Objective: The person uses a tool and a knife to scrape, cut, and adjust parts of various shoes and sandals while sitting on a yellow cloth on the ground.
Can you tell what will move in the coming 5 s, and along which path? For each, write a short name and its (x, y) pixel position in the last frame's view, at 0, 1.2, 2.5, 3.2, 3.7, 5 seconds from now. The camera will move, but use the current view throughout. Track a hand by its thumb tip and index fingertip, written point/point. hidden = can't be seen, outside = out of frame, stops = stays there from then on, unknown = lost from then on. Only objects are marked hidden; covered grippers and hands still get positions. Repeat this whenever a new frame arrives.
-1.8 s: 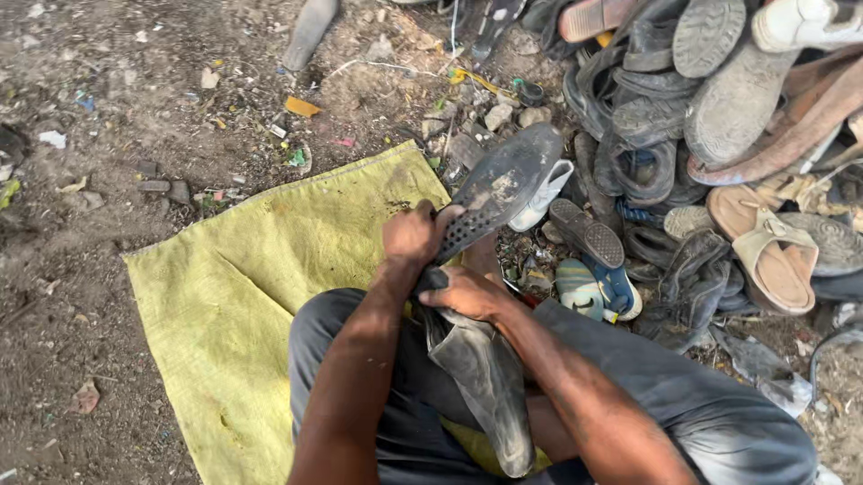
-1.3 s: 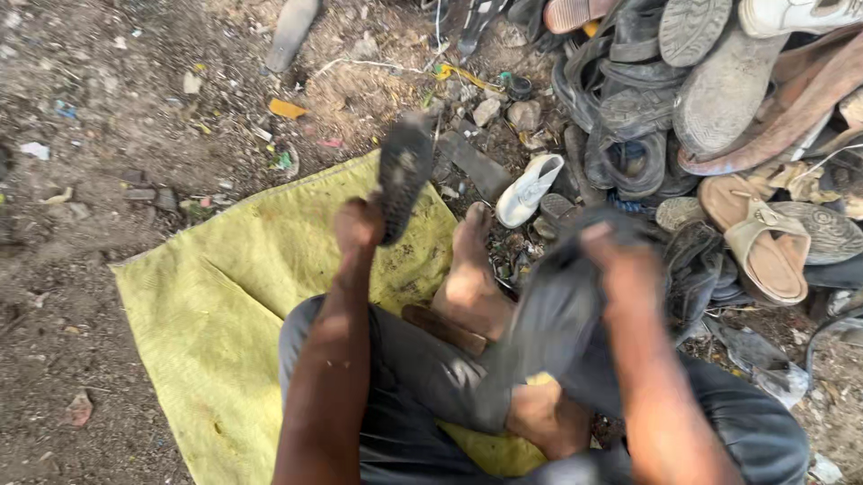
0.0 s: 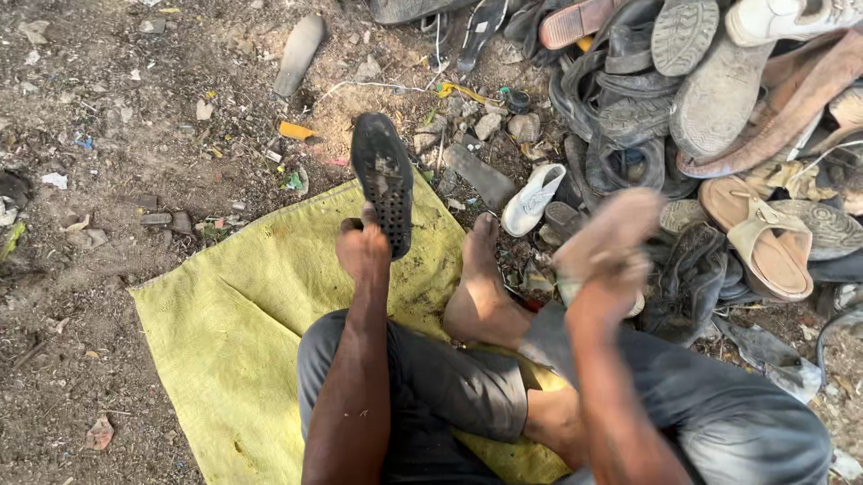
black leather shoe (upper): hidden outside (506, 122) (506, 122) (507, 183) (424, 204)
dark shoe with red-edged sole: hidden hidden (612, 26) (529, 143) stops
left hand: (370, 208)/(372, 231) (455, 194)/(450, 192) (467, 207)/(464, 213) (455, 201)/(451, 205) (502, 237)/(476, 191) (416, 254)/(409, 245)
right hand: (569, 265)/(575, 264) (447, 24)/outside (547, 41)/(533, 15) (526, 194)/(513, 180) (540, 321)/(547, 294) (803, 334)/(797, 312)

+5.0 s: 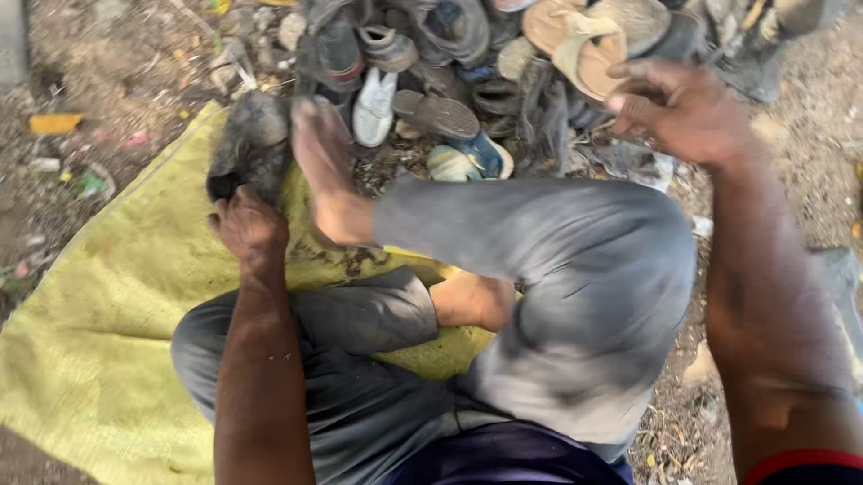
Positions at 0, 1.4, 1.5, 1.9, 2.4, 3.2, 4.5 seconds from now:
black leather shoe (upper): (251, 148) (249, 183) (247, 185) (235, 202) (230, 200) (237, 205) (248, 215)
yellow-handled knife: hidden (506, 134) (523, 118) (503, 117) (250, 223) (288, 238) (279, 301)
left hand: (261, 206)/(251, 200) (257, 232)/(251, 235) (258, 239)/(261, 247) (241, 229)/(244, 233) (233, 237)/(242, 236) (250, 237)/(245, 241) (194, 228)/(199, 228)
right hand: (608, 126)/(606, 104) (527, 150)/(521, 148) (547, 149)/(539, 158) (526, 143)/(512, 122) (266, 228)/(272, 227) (298, 249)/(303, 252) (289, 315)/(287, 325)

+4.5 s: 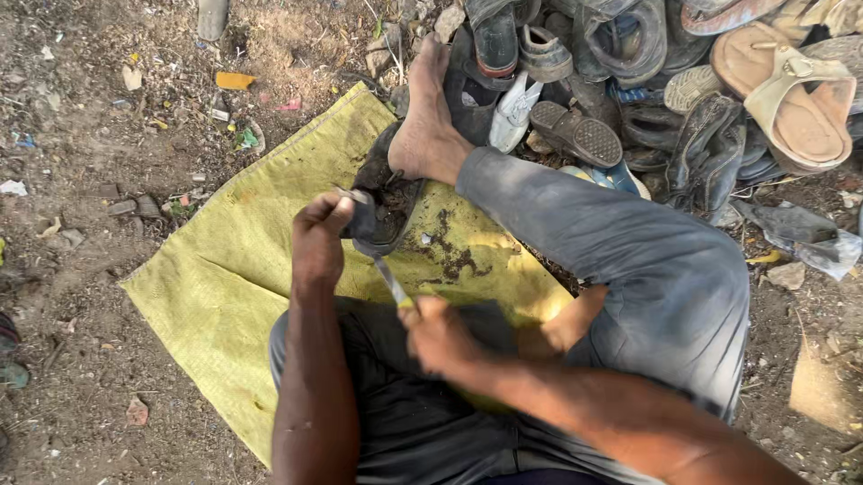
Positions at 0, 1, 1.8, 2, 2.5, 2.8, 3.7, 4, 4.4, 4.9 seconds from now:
black leather shoe (upper): (384, 195) (439, 208) (448, 210) (449, 216) (409, 223) (397, 232) (386, 222) (397, 228) (413, 211) (423, 222)
yellow-handled knife: (398, 292) (468, 285) (446, 269) (459, 279) (438, 208) (433, 216) (430, 269) (443, 255) (456, 295) (452, 296)
left hand: (340, 203)/(344, 203) (476, 233)/(468, 229) (457, 223)/(455, 210) (426, 231)/(431, 227) (440, 220)/(431, 222) (432, 214)/(426, 217) (421, 247)/(397, 250) (431, 232)/(418, 249) (417, 199)/(417, 215) (402, 196)/(419, 214)
right hand: (406, 310)/(400, 318) (465, 300)/(468, 308) (440, 281)/(437, 274) (455, 292)/(452, 294) (461, 231)/(463, 233) (452, 241)/(452, 239) (430, 280)/(438, 279) (445, 268)/(447, 265) (463, 311)/(471, 318) (434, 343)/(434, 350)

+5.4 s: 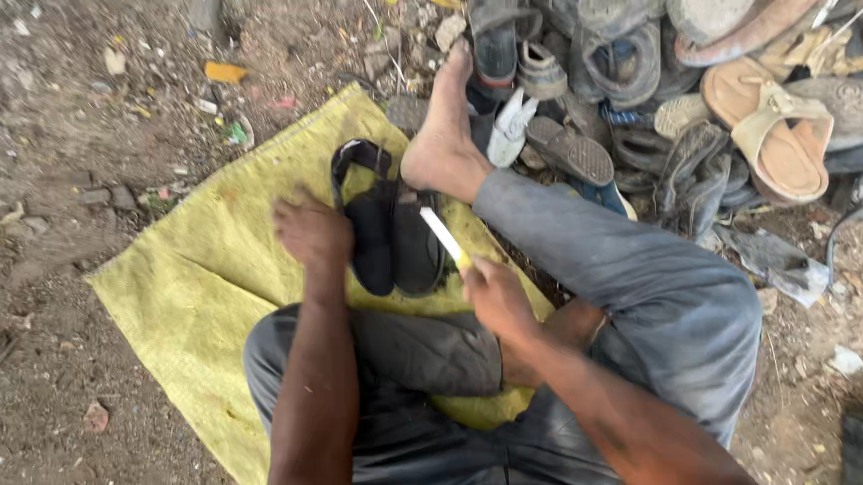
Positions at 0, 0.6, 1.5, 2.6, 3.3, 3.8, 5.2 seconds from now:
black leather shoe (upper): (367, 222) (364, 228) (251, 276) (274, 258) hidden hidden hidden
black rubber sole: (419, 242) (419, 242) (419, 242) (419, 242) (414, 240) (483, 271) hidden
dark shoe with red-edged sole: (495, 40) (495, 40) (495, 40) (495, 40) (495, 40) (495, 40) (385, 144)
yellow-handled knife: (452, 247) (417, 235) (466, 260) (451, 228) (464, 243) (527, 246) (470, 147)
left hand: (323, 209)/(295, 189) (381, 195)/(367, 201) (423, 234)/(382, 212) (199, 267)/(188, 246) (381, 251)/(344, 236) (395, 243)/(399, 262) (304, 157)/(325, 142)
right hand: (466, 270)/(465, 279) (426, 257)/(423, 251) (485, 284)/(481, 257) (468, 247)/(465, 229) (465, 263)/(468, 239) (499, 277)/(504, 265) (437, 201)/(450, 180)

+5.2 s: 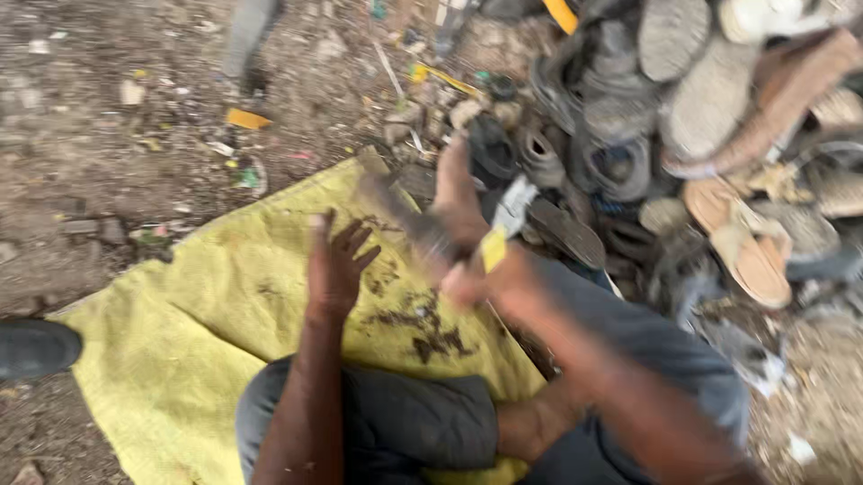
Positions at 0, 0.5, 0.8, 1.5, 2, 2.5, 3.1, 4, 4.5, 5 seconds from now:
dark shoe with red-edged sole: (411, 226) (385, 328) (386, 336) (381, 344) (388, 337) (389, 340) (406, 345) (398, 332) (411, 320) (416, 301)
yellow-handled knife: (496, 242) (484, 402) stops
red-handled screwdriver: hidden (525, 315) (509, 302) (419, 387) (437, 415) (432, 407) (425, 423) (421, 394) (456, 345) (450, 334)
left hand: (322, 224)/(340, 209) (330, 250)/(339, 235) (332, 260)/(343, 247) (326, 267)/(330, 267) (326, 275)/(326, 267) (336, 278)/(334, 273) (362, 294)/(354, 284) (353, 290)/(354, 286) (433, 316)/(381, 268) (427, 270)/(385, 240)
right hand: (453, 285)/(464, 265) (476, 347)/(481, 330) (509, 315)/(513, 300) (419, 399)/(407, 375) (434, 397)/(425, 411) (433, 386)/(414, 390) (424, 397)/(401, 401) (415, 376)/(406, 394) (443, 320)/(444, 342) (439, 344)/(465, 353)

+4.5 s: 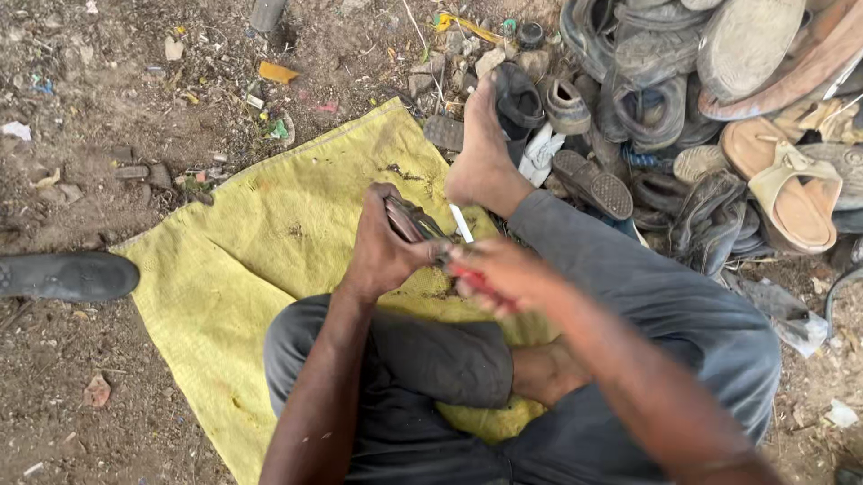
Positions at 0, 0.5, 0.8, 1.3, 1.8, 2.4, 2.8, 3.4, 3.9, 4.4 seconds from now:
dark shoe with red-edged sole: (415, 229) (417, 213) (444, 233) (417, 224) (453, 244) (459, 255) (362, 215) (313, 167) (399, 239) (619, 348)
worn dark grey sole: hidden hidden hidden hidden hidden hidden (440, 305) (591, 248) hidden hidden
red-handled screwdriver: (465, 275) (459, 261) (493, 229) (496, 305) stops
left hand: (444, 245)/(395, 198) (438, 200)/(398, 170) (475, 242)/(439, 208) (417, 199)/(392, 165) (448, 272)/(477, 202) (464, 215)/(466, 192) (320, 183)/(322, 201) (222, 155)/(241, 171) (321, 172)/(334, 169) (324, 158)/(329, 156)
right hand: (455, 252)/(455, 276) (448, 272)/(475, 285) (504, 238)/(510, 232) (479, 314)/(494, 289) (475, 256)/(469, 217) (468, 235)/(479, 237) (441, 178)/(484, 88) (588, 275)/(606, 247) (439, 246)/(484, 181) (527, 257)/(508, 212)

